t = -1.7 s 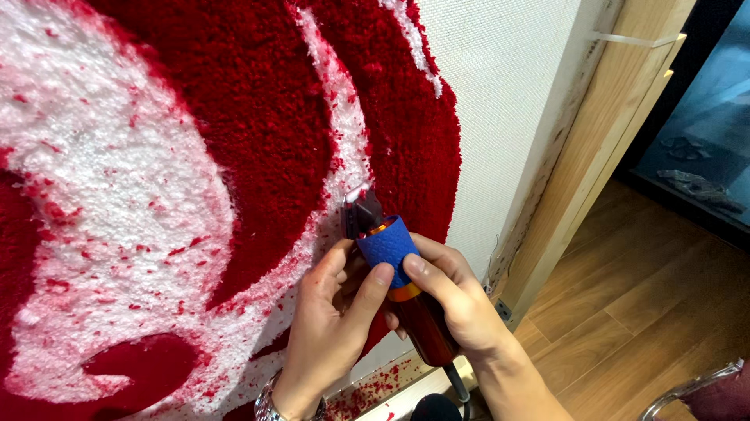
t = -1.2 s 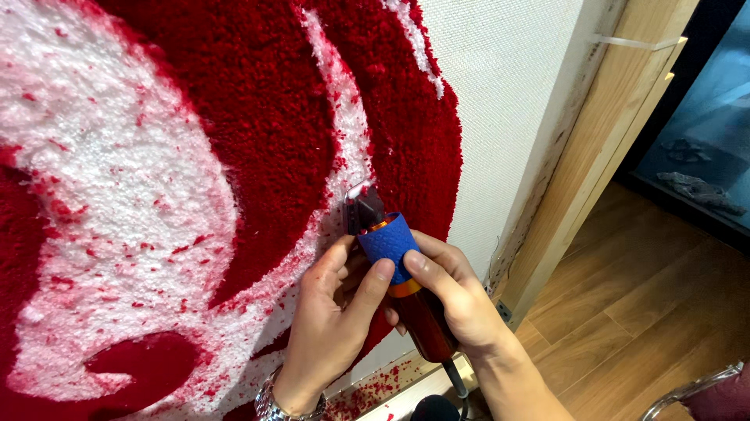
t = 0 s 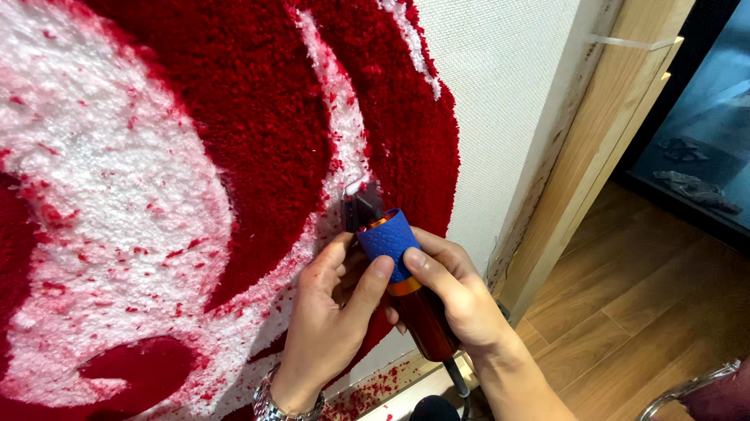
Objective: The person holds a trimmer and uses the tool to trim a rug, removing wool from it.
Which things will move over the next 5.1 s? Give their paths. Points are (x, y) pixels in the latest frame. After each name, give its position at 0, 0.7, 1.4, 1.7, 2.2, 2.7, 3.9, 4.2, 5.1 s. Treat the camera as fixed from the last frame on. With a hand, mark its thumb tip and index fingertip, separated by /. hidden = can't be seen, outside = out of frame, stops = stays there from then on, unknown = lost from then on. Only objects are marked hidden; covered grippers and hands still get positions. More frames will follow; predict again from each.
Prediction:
electric trimmer with blue grip: (398, 271) (405, 274) (405, 266) (412, 271) (413, 263) (414, 260) (417, 256) stops
left hand: (388, 260)/(386, 255) (392, 267)/(393, 258) (394, 258)/(396, 249) (400, 268)/(400, 235) (402, 259)/(403, 233) (403, 257)/(403, 228) (403, 253)/(401, 232) (405, 254)/(401, 226) (404, 252)/(402, 233)
right hand: (405, 256)/(381, 261) (411, 260)/(383, 262) (413, 250)/(383, 253) (419, 255)/(385, 251) (420, 249)/(387, 240) (422, 245)/(387, 239) (427, 237)/(390, 244) stops

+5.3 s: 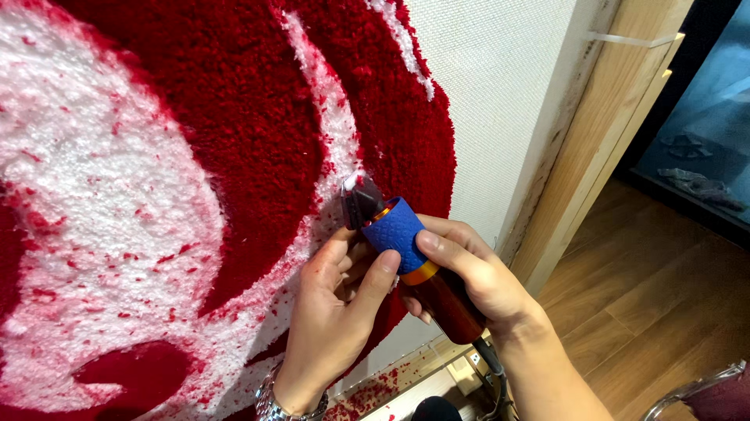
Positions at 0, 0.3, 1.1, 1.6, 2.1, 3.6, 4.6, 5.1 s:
electric trimmer with blue grip: (408, 258) (407, 256) (405, 270) (402, 261) (405, 262) (405, 241) (431, 266) (400, 306)
left hand: (393, 256)/(392, 236) (392, 255)/(391, 232) (387, 269)/(382, 233) (384, 257)/(383, 227) (387, 261)/(383, 223) (384, 234)/(387, 209) (360, 282)/(361, 248) (357, 307)/(361, 265)
right hand: (417, 240)/(383, 250) (417, 237)/(384, 251) (415, 255)/(378, 259) (412, 245)/(379, 259) (417, 246)/(376, 245) (416, 220)/(377, 232) (427, 254)/(417, 231) (394, 307)/(396, 266)

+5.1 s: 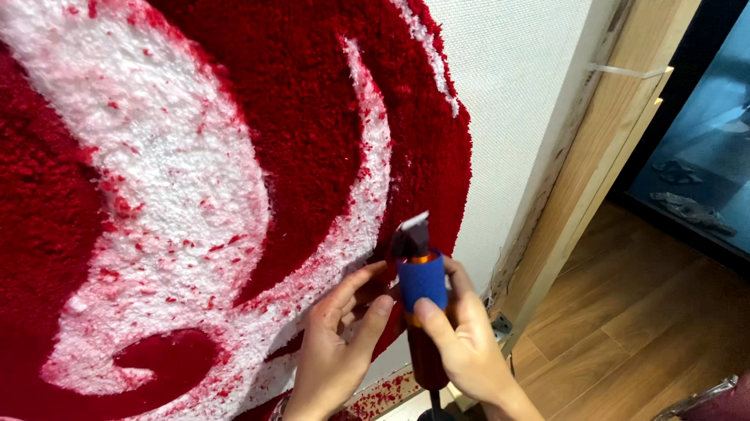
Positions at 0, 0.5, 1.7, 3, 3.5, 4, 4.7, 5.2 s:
electric trimmer with blue grip: (424, 301) (404, 312) (402, 301) (405, 294) (408, 289) (412, 289) (415, 282) (417, 278)
left hand: (387, 299)/(389, 263) (390, 312)/(388, 276) (391, 298)/(388, 266) (392, 289)/(391, 257) (395, 285)/(393, 253) (400, 287)/(396, 252) (402, 280)/(395, 244) (403, 276)/(396, 239)
right hand: (420, 301)/(419, 265) (404, 304)/(388, 292) (404, 288)/(383, 275) (406, 281)/(387, 274) (409, 273)/(391, 278) (413, 274)/(397, 277) (416, 267)/(395, 264) (419, 262)/(397, 259)

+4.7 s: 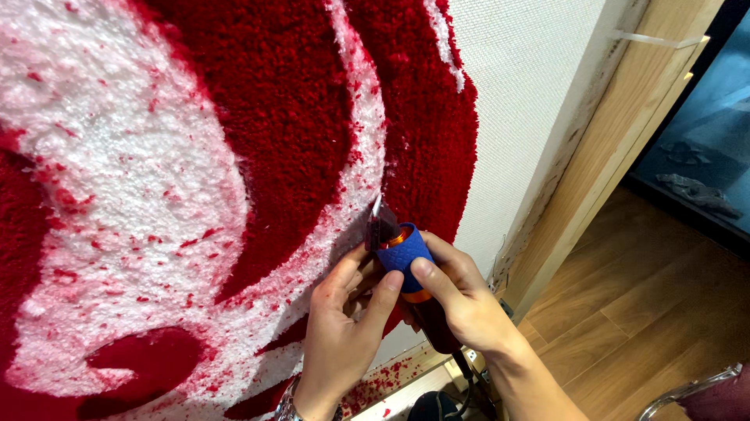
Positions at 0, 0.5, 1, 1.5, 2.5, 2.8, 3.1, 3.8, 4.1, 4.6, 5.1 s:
electric trimmer with blue grip: (412, 277) (415, 273) (419, 264) (422, 261) (428, 255) (427, 250) (428, 247) (432, 241) (433, 238) (435, 233) (442, 224)
left hand: (398, 276)/(391, 235) (399, 272)/(392, 230) (406, 266)/(394, 226) (407, 265)/(397, 226) (411, 260)/(399, 222) (411, 253)/(401, 218) (411, 251)/(402, 214) (413, 244)/(405, 207) (414, 241)/(404, 206) (416, 241)/(399, 201) (421, 240)/(404, 193)
right hand: (414, 262)/(390, 257) (417, 256)/(393, 251) (423, 250)/(398, 248) (426, 247)/(402, 249) (432, 242)/(403, 240) (430, 235)/(400, 234) (433, 233)/(403, 229) (435, 225)/(408, 230) (436, 221)/(406, 223) (443, 217)/(408, 216) (448, 204)/(412, 205)

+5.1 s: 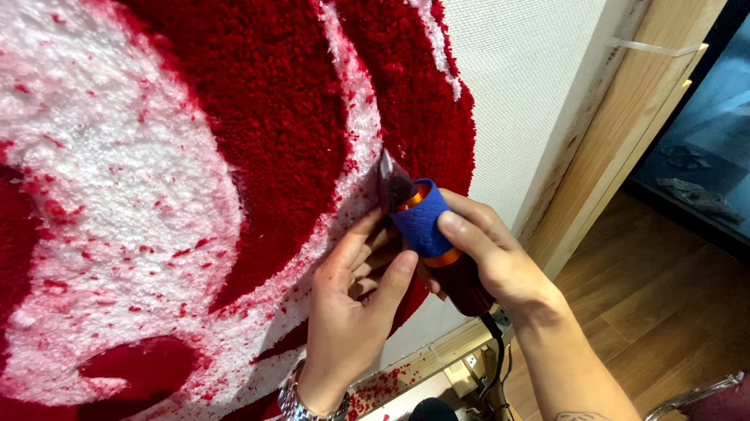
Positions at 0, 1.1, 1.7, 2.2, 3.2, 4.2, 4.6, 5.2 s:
electric trimmer with blue grip: (434, 237) (397, 326) (379, 344) (376, 346) (377, 338) stops
left hand: (412, 255)/(396, 206) (384, 328)/(381, 285) (372, 344)/(366, 304) (369, 344)/(365, 306) (372, 334)/(372, 297) (375, 332)/(375, 295) (372, 327)/(377, 293) (367, 333)/(369, 296)
right hand: (440, 219)/(404, 217) (398, 320)/(379, 294) (382, 333)/(359, 313) (378, 331)/(356, 325) (380, 322)/(356, 311) (383, 320)/(359, 306) (382, 318)/(362, 306) (377, 327)/(362, 303)

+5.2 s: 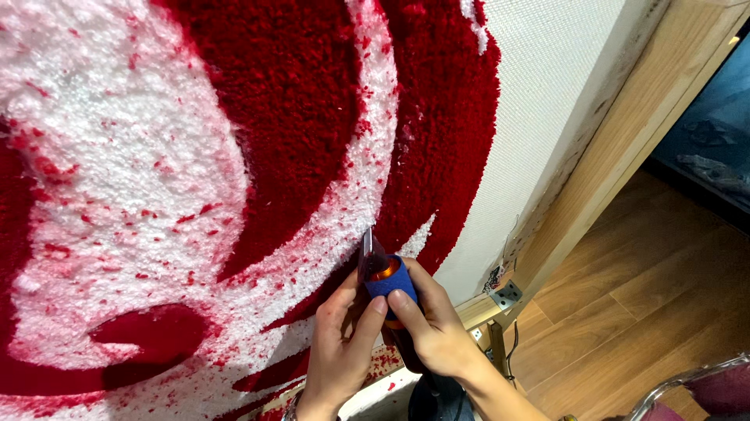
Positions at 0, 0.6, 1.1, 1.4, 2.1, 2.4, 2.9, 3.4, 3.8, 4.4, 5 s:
left hand: (383, 298)/(384, 262) (387, 290)/(393, 258) (378, 299)/(392, 278) (375, 295)/(392, 286) (370, 289)/(387, 277) (369, 293)/(387, 281) (370, 287)/(388, 279) (371, 289)/(390, 281) (371, 288)/(388, 284) (373, 286)/(388, 279) (375, 282)/(389, 284)

